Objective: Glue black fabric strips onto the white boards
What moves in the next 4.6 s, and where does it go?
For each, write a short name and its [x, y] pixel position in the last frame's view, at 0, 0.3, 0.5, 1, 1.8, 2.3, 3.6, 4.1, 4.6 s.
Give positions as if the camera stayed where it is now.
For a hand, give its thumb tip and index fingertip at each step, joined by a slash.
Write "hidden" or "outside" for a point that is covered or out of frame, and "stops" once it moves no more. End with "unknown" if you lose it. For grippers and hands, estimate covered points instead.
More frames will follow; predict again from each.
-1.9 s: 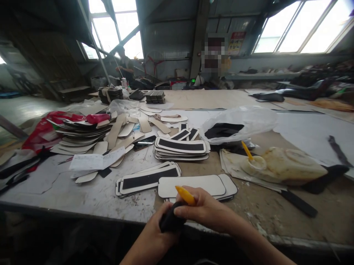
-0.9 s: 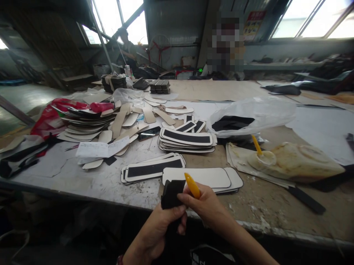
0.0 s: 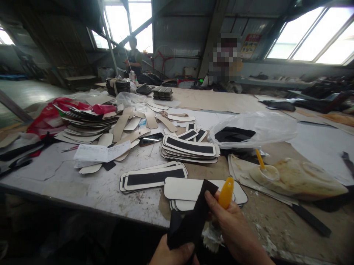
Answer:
yellow glue brush: [224, 202] [261, 192] [264, 192] [203, 197] [180, 192] [207, 200] [238, 206] [237, 204] [259, 206]
bundle of black fabric strips: [178, 232] [160, 205] [151, 191] [157, 194] [161, 191] [162, 190] [167, 192] stops
black fabric strip: [198, 213] [256, 236] [257, 207] [205, 211] [202, 214] [202, 208] [203, 204] [201, 205] [207, 202]
white board: [195, 189] [195, 189] [195, 189] [200, 203] [205, 211] [202, 210] [197, 207] [195, 207] [202, 204]
right hand: [205, 191]/[205, 199] [235, 188]/[239, 197] [241, 193]/[250, 200] [198, 201]/[201, 208] [180, 197]/[182, 200] [206, 207]/[210, 208] [236, 207]/[237, 209] [235, 208]/[238, 210] [247, 201]/[251, 212]

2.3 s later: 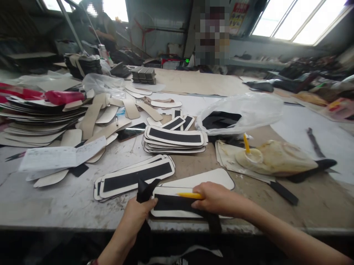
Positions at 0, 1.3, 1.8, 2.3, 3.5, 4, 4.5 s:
yellow glue brush: [196, 196] [226, 196] [225, 193] [247, 195] [256, 211] [250, 218] [255, 233]
bundle of black fabric strips: [145, 193] [151, 195] [151, 195] [150, 196] [128, 211] [127, 215] [126, 215]
black fabric strip: [191, 206] [180, 201] [180, 201] [185, 198] [187, 206] [186, 209] [186, 215]
white board: [191, 204] [185, 201] [183, 201] [189, 198] [190, 209] [189, 211] [189, 217]
left hand: [158, 198]/[153, 205] [163, 195]/[155, 216] unknown
right hand: [195, 205]/[198, 204] [224, 197]/[224, 198] [224, 198]/[226, 198] [235, 192]/[238, 201] [234, 207]/[243, 220] [230, 213]/[240, 226] [233, 226]/[244, 242]

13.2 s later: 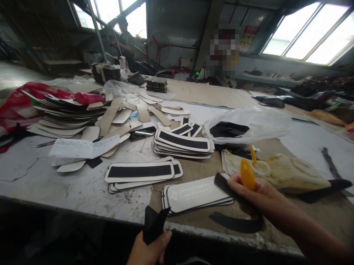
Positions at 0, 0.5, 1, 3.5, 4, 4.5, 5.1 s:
yellow glue brush: [249, 181] [182, 184] [179, 185] [222, 174] [238, 175] [238, 177] [273, 186]
bundle of black fabric strips: [154, 225] [165, 217] [174, 224] hidden hidden [174, 215] [142, 194]
white board: [200, 194] [200, 194] [200, 194] [194, 191] [196, 192] [204, 192] [206, 190]
black fabric strip: [252, 217] [205, 207] [203, 206] [187, 193] [193, 193] [201, 192] [204, 190]
left hand: [172, 228]/[168, 238] [168, 213]/[169, 203] [157, 222]/[172, 199] unknown
right hand: [226, 183]/[231, 193] [181, 191]/[184, 193] [179, 189]/[183, 191] [224, 183]/[225, 181] [236, 175]/[237, 181] [237, 178]/[240, 182] [246, 181]/[250, 186]

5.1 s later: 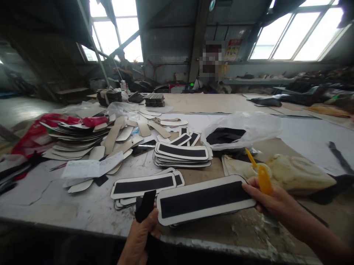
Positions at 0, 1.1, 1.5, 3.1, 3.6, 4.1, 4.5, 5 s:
yellow glue brush: [266, 188] [244, 210] [227, 200] [212, 168] [204, 195] [216, 193] [242, 191] [231, 178]
bundle of black fabric strips: [145, 208] [133, 216] [123, 215] hidden [162, 204] [164, 204] [165, 203] [159, 207]
white board: [206, 199] [190, 217] [180, 212] [157, 182] stops
black fabric strip: [206, 199] [190, 216] [180, 211] [157, 182] stops
left hand: [157, 207]/[155, 207] [151, 215]/[150, 208] [140, 206]/[132, 200] unknown
right hand: [241, 186]/[247, 191] [225, 199]/[230, 212] [210, 194]/[217, 207] [201, 158]/[197, 169] [188, 192]/[191, 197] [203, 191]/[205, 196] [231, 187]/[232, 191] [211, 174]/[213, 180]

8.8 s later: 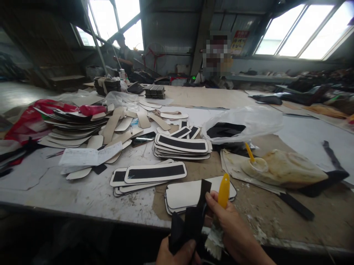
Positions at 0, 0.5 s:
yellow glue brush: [221, 205] [194, 186]
bundle of black fabric strips: [153, 217] [146, 220]
black fabric strip: [201, 206] [195, 200]
right hand: [205, 192]/[207, 200] [191, 189]/[194, 195]

